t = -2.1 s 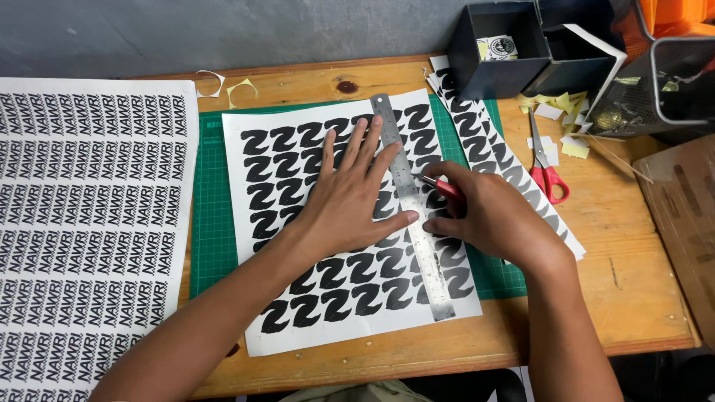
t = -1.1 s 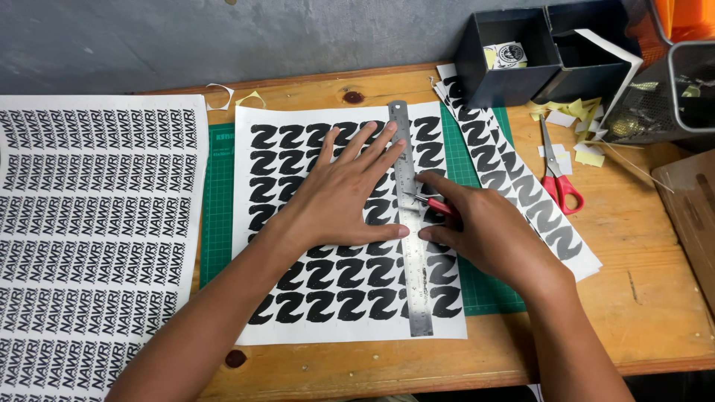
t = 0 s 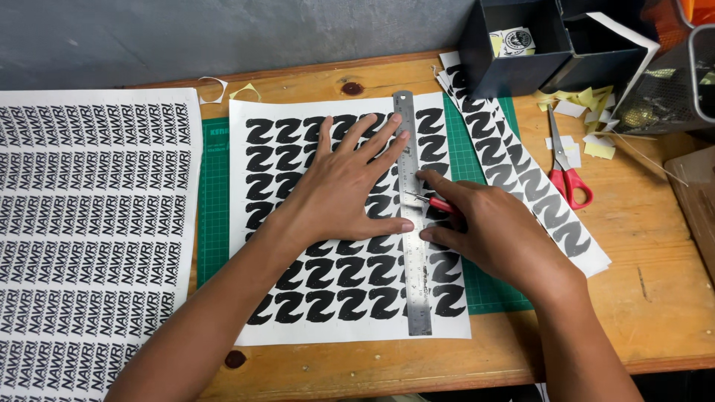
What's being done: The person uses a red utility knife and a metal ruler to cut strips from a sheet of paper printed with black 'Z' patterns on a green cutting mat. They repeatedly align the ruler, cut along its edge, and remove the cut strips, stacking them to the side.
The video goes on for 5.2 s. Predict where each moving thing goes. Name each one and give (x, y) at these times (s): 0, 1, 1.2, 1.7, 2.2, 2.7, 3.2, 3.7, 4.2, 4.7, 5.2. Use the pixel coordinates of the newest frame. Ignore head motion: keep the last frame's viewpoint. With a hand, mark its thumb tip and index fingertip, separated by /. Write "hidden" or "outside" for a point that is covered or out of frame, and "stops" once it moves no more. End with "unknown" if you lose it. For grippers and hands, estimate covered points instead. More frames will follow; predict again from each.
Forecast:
red utility knife: (441, 205) (442, 205) (443, 206) (443, 206) (444, 204) (445, 204) (444, 204) (444, 204) (442, 205) (437, 220) (440, 216)
right hand: (429, 236)/(421, 172) (430, 236)/(422, 170) (430, 235)/(422, 170) (429, 236)/(422, 171) (433, 235)/(425, 170) (433, 235)/(425, 169) (435, 235)/(425, 171) (434, 236)/(425, 170) (432, 235)/(424, 170) (433, 250)/(416, 188) (432, 248)/(416, 185)

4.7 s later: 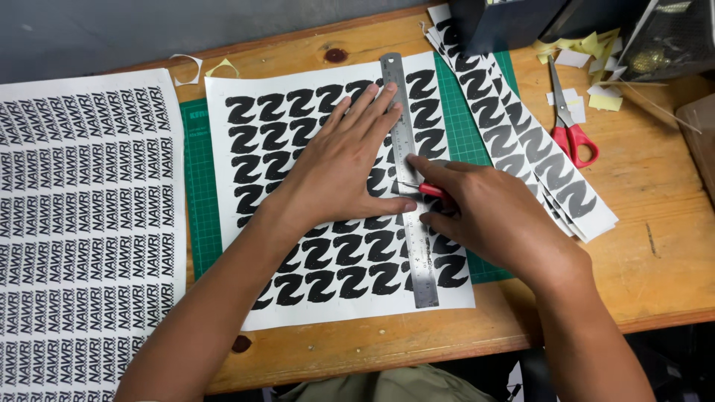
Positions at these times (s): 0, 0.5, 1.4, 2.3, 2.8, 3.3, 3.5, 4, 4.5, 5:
red utility knife: (435, 192) (438, 187) (474, 138) (462, 139) (462, 139) (460, 142) (459, 143) (456, 145) (438, 122) (439, 123)
left hand: (416, 209)/(402, 107) (415, 207)/(400, 115) (418, 211)/(400, 123) stops
right hand: (432, 223)/(411, 160) (431, 221)/(410, 157) (444, 160)/(465, 117) (449, 166)/(457, 123) (446, 163)/(455, 124) (449, 162)/(453, 125) (451, 167)/(453, 128) (454, 166)/(451, 130) (439, 133)/(428, 95) (438, 135)/(427, 95)

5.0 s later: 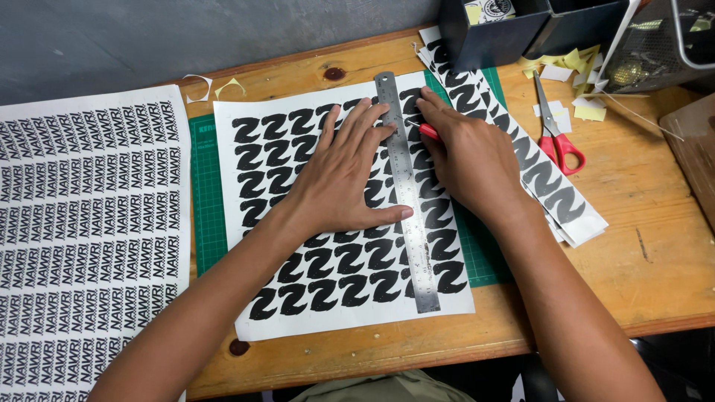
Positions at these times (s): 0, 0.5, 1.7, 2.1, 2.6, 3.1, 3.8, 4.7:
red utility knife: (430, 132) (431, 133) (432, 138) (433, 154) (435, 154) (436, 155) (437, 155) (460, 127)
left hand: (416, 214)/(394, 133) (416, 215)/(394, 134) (412, 216)/(395, 131) (413, 215)/(396, 130) (412, 215)/(397, 130) (413, 216)/(397, 131) (413, 215)/(398, 131) (414, 200)/(398, 118)
right hand: (430, 142)/(419, 106) (430, 143)/(419, 106) (428, 147)/(421, 105) (429, 187)/(417, 119) (435, 193)/(418, 123) (433, 194)/(418, 124) (433, 194)/(418, 124) (442, 135)/(446, 103)

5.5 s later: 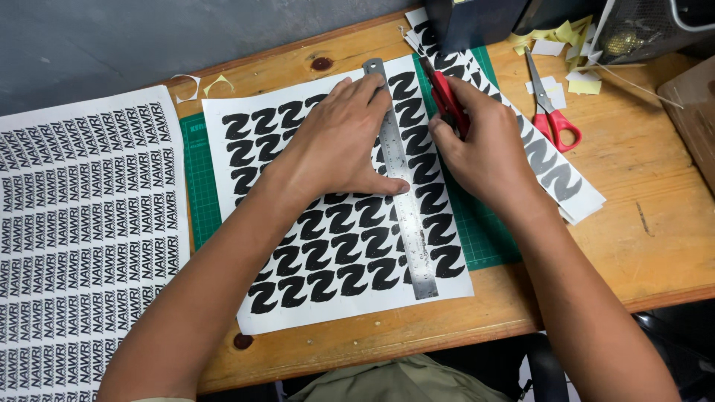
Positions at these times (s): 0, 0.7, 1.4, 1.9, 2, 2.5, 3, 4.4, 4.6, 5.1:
red utility knife: (447, 98) (436, 94) (394, 80) (392, 74) (390, 73) (390, 81) (399, 116) (412, 146) stops
right hand: (437, 120)/(436, 91) (423, 110)/(432, 73) (393, 98)/(397, 61) (398, 83)/(399, 79) (396, 85)/(399, 85) (396, 89)/(400, 88) (404, 137)/(403, 123) (421, 158)/(431, 171) (428, 158)/(430, 171) (435, 162)/(444, 178)

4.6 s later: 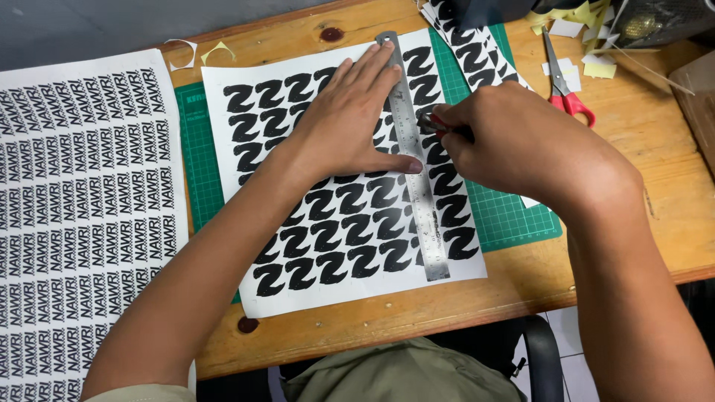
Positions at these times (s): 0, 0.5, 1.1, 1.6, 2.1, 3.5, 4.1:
red utility knife: (438, 124) (452, 124) (453, 123) (452, 124) (453, 121) (423, 172) (426, 207)
left hand: (422, 176)/(401, 69) (424, 173)/(401, 70) (425, 174)/(400, 72) (425, 173)/(403, 68) (419, 171)/(403, 125) (429, 232)/(413, 171) (432, 234)/(407, 173)
right hand: (454, 135)/(451, 149) (462, 138)/(468, 156) (459, 135)/(465, 153) (458, 134)/(461, 152) (459, 135)/(455, 149) (437, 188)/(427, 143) (442, 239)/(441, 185)

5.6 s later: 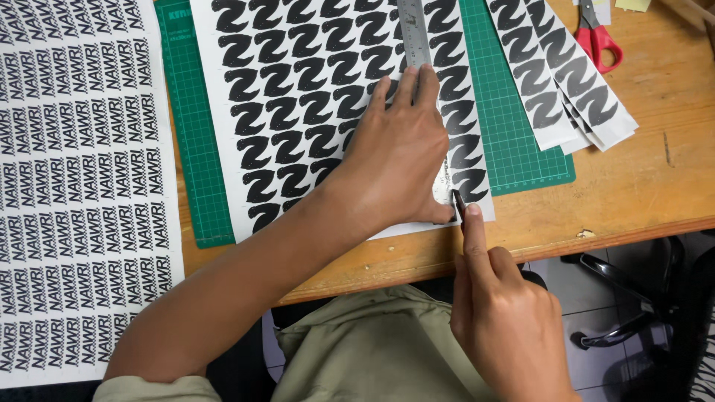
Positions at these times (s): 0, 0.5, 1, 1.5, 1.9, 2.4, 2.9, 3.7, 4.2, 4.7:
red utility knife: (463, 221) (468, 243) (548, 275) (540, 96) (533, 125) stops
metal ruler: (423, 84) (425, 82) (429, 84) (437, 88) (437, 83) (438, 51) (433, 55) (430, 47) stops
Z-patterned paper sheet: (345, 104) (345, 104) (345, 104) (345, 104) (345, 104) (333, 108) (330, 112) (325, 107) stops
Z-patterned paper strip: hidden hidden (447, 90) (447, 90) (473, 87) (459, 95) (467, 113) (436, 100) (452, 84) (468, 63)
left hand: (449, 214)/(426, 134) (446, 218)/(423, 144) (436, 208)/(420, 123) (457, 151)/(433, 92) (454, 125)/(428, 89) (443, 80)/outside (437, 83)/outside (410, 28)/(404, 35) (429, 44)/(418, 49) (448, 79)/(444, 74)
right hand: (467, 267)/(474, 209) (466, 286)/(477, 233) (531, 291)/(535, 234) (498, 111)/(507, 84) (476, 19)/(477, 16) (466, 5)/(466, 18) (463, 25)/(460, 44) (434, 28)/(434, 48) (446, 10)/(445, 27) outside/(470, 3)

